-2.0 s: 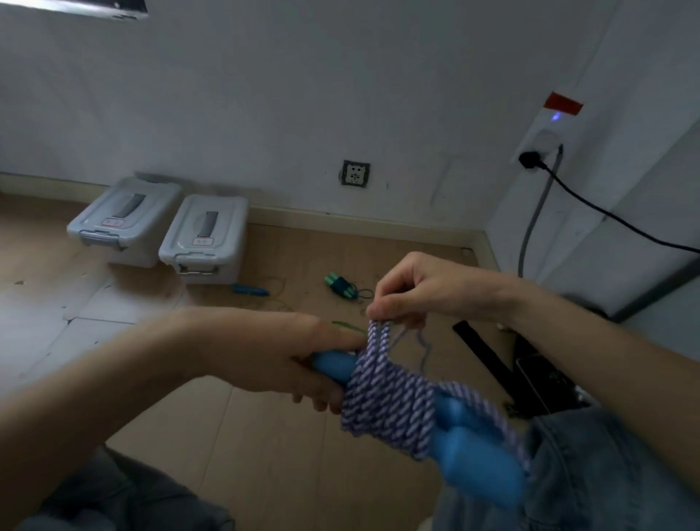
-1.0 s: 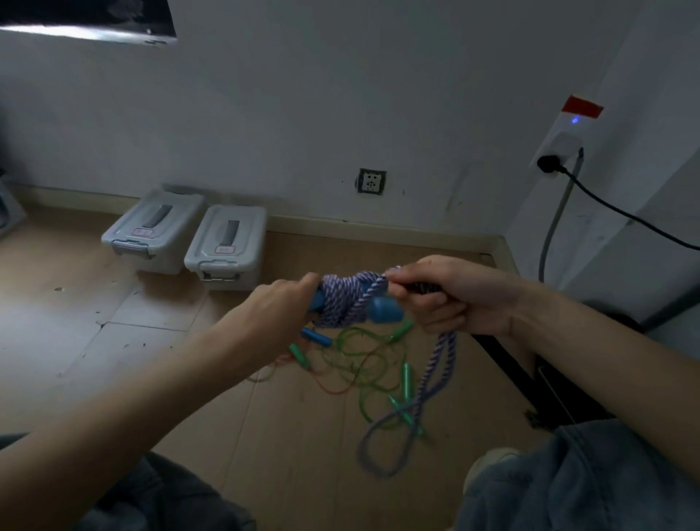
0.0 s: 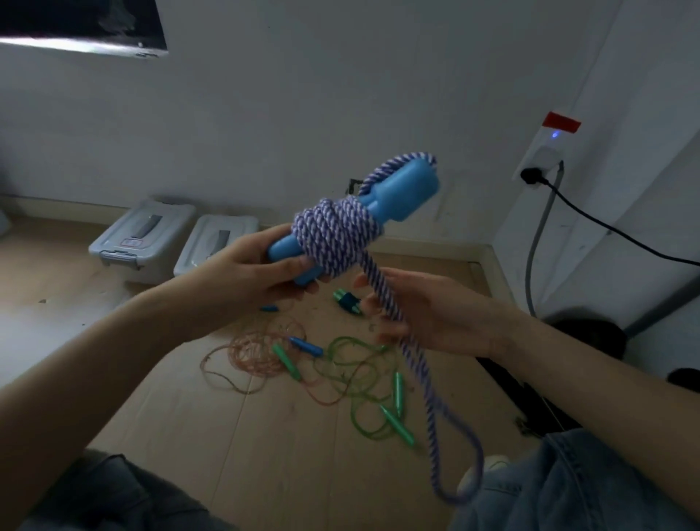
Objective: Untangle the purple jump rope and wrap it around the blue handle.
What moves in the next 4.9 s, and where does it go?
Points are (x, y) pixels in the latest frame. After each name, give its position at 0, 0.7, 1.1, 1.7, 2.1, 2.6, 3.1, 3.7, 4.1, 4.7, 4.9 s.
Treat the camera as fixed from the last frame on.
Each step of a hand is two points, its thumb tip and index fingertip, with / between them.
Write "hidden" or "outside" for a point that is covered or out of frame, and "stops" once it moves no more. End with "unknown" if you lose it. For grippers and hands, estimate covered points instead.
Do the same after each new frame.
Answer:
purple jump rope with blue handles: (337, 233) (313, 224) (311, 232) (344, 346) (354, 254) (351, 280) (320, 300) (321, 340) (320, 345) (325, 349) (334, 340)
left hand: (308, 265)/(332, 241) (294, 251)/(312, 244) (295, 257)/(309, 248) (320, 346)/(332, 323) (320, 286)/(347, 267) (344, 273)/(345, 248) (331, 282)/(335, 272) (344, 326)/(334, 321) (343, 326)/(329, 328) (342, 330)/(331, 328) (346, 322)/(344, 316)
right hand: (376, 277)/(354, 292) (370, 274)/(362, 280) (368, 278)/(379, 294) (377, 266)/(401, 291) (389, 261)/(387, 284) (368, 279)/(372, 284) (412, 227)/(401, 229) (379, 311)/(362, 305) (350, 312)/(349, 291) (358, 295)/(363, 306) (388, 264)/(386, 274)

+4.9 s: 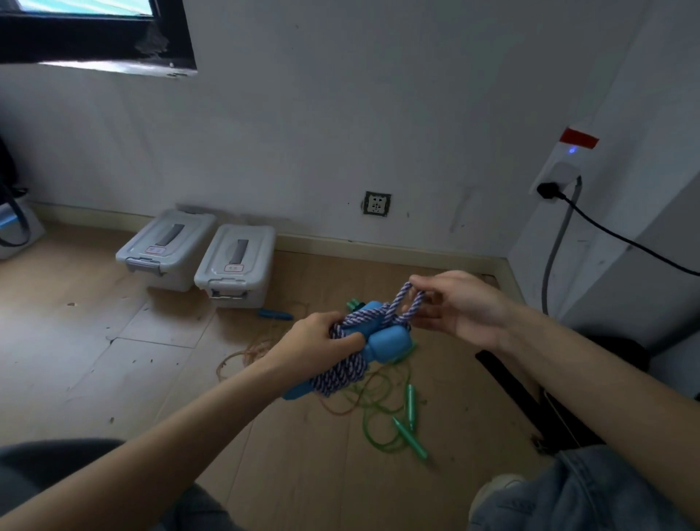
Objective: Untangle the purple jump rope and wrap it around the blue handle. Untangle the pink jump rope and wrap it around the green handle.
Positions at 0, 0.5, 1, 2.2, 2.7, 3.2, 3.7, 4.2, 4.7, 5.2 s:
purple jump rope with blue handles: (350, 353) (406, 323) (330, 322) (394, 324) stops
pink jump rope with green handles: (337, 406) (337, 406) (337, 406) (292, 361) (296, 374) (322, 220) (362, 205) (376, 239) (379, 213) (398, 256)
yellow jump rope with blue handles: (278, 315) (278, 315) (278, 315) (278, 315) (297, 319) (302, 269) (313, 395) stops
left hand: (363, 336)/(362, 330) (417, 311)/(402, 313) (335, 312)/(327, 302) (294, 374)/(286, 347) (284, 389)/(278, 374) (314, 223)/(311, 224) (326, 208)/(336, 209) (357, 252)/(375, 242) (326, 201)/(347, 199) (323, 278)/(322, 288)
right hand: (405, 279)/(403, 290) (428, 272)/(439, 282) (382, 313)/(386, 312) (347, 355)/(351, 347) (348, 351)/(356, 344) (341, 235)/(335, 231) (387, 224)/(377, 211) (374, 248)/(369, 244) (406, 230)/(398, 235) (417, 227)/(415, 252)

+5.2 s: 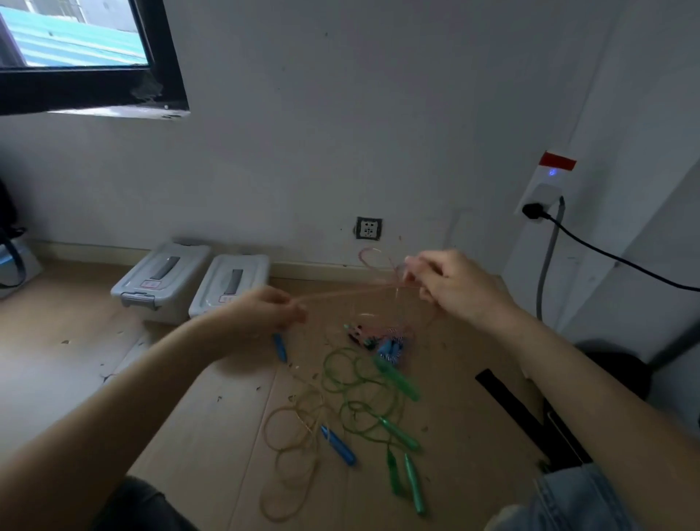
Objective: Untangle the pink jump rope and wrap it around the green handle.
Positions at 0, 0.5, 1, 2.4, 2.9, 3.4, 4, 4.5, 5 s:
pink jump rope with green handles: (377, 290) (383, 300) (364, 286) (328, 337) (348, 318) (326, 340) (346, 292) (350, 277) (371, 254)
left hand: (310, 309)/(310, 319) (323, 338)/(325, 303) (344, 306)/(353, 305) (307, 305)/(320, 308) (302, 288)/(321, 282) (335, 291)/(348, 294) (313, 288)/(306, 306) (284, 284)/(281, 295) (304, 267)/(301, 273)
right hand: (400, 256)/(399, 280) (389, 282)/(384, 296) (393, 267)/(393, 277) (404, 296)/(403, 304) (359, 311)/(360, 317) (349, 336)/(356, 349) (401, 294)/(409, 301) (390, 342)/(396, 362) (399, 264)/(402, 279)

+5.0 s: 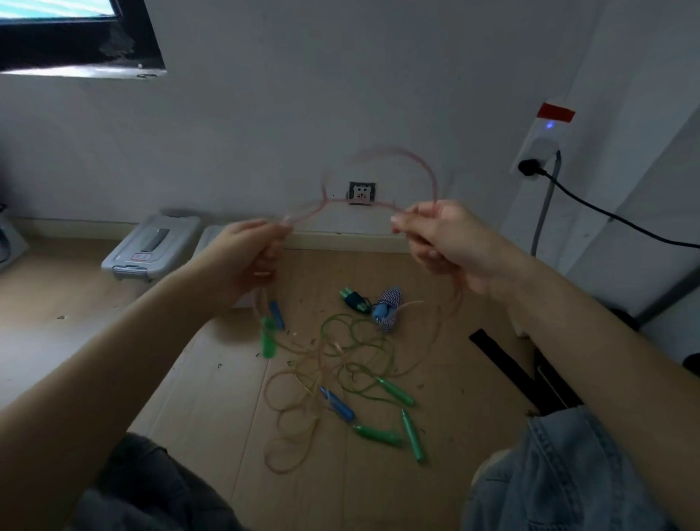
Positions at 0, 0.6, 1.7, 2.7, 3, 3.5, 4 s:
pink jump rope with green handles: (361, 208) (359, 294) (310, 301) (389, 280) (379, 293) (388, 298) (350, 287)
left hand: (293, 225)/(290, 230) (357, 324)/(374, 308) (258, 195)/(290, 217) (303, 283)/(302, 263) (368, 287)/(383, 292) (345, 300)/(359, 269) (349, 291)/(354, 308)
right hand: (391, 217)/(393, 233) (369, 217)/(353, 226) (373, 329)/(370, 328) (412, 213)/(393, 241) (394, 201)/(375, 231) (400, 200)/(376, 232) (428, 206)/(409, 231)

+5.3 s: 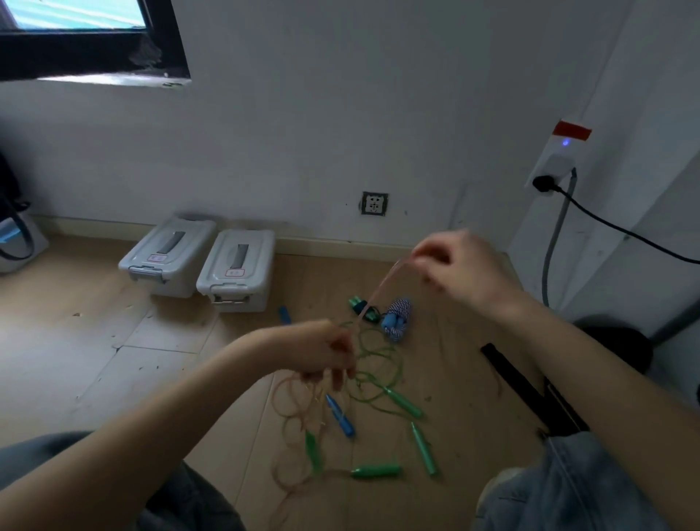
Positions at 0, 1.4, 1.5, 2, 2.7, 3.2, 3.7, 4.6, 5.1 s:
pink jump rope with green handles: (366, 307) (358, 270) (335, 355) (309, 452) (329, 355) (323, 309) (348, 308) (367, 392) (375, 434)
left hand: (352, 363)/(350, 378) (332, 272)/(332, 271) (323, 296)/(315, 275) (331, 405)/(343, 400) (342, 310)/(352, 317) (357, 295)/(371, 297) (344, 318)/(355, 320) (358, 397)/(353, 407) (364, 440)/(365, 446)
right hand: (412, 259)/(405, 258) (398, 268)/(393, 260) (388, 295)/(382, 277) (362, 458)/(361, 451) (342, 315)/(346, 317) (383, 274)/(374, 284) (386, 283)/(381, 299) (385, 381)/(381, 387) (382, 422)/(377, 415)

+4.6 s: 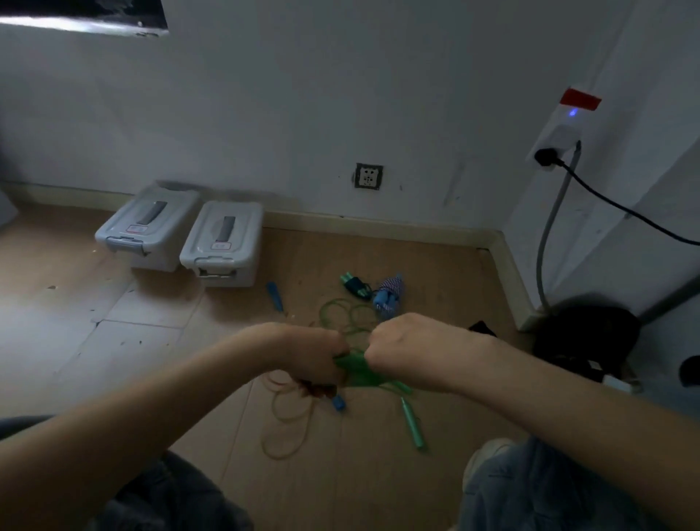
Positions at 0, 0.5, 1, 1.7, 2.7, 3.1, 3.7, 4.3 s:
pink jump rope with green handles: (359, 370) (367, 415) (386, 271) (267, 190) (314, 311) (401, 340) (339, 192) (379, 352)
left hand: (348, 376)/(343, 385) (355, 420)/(356, 427) (382, 294)/(393, 296) (271, 198)/(276, 182) (312, 314)/(318, 304) (395, 353)/(394, 337) (335, 208)/(347, 202) (375, 358)/(369, 346)
right hand: (378, 359)/(374, 365) (374, 402)/(369, 395) (391, 242)/(384, 261) (394, 260)/(376, 280) (359, 276)/(362, 286) (400, 267)/(403, 285) (383, 267)/(381, 294) (373, 286)/(392, 318)

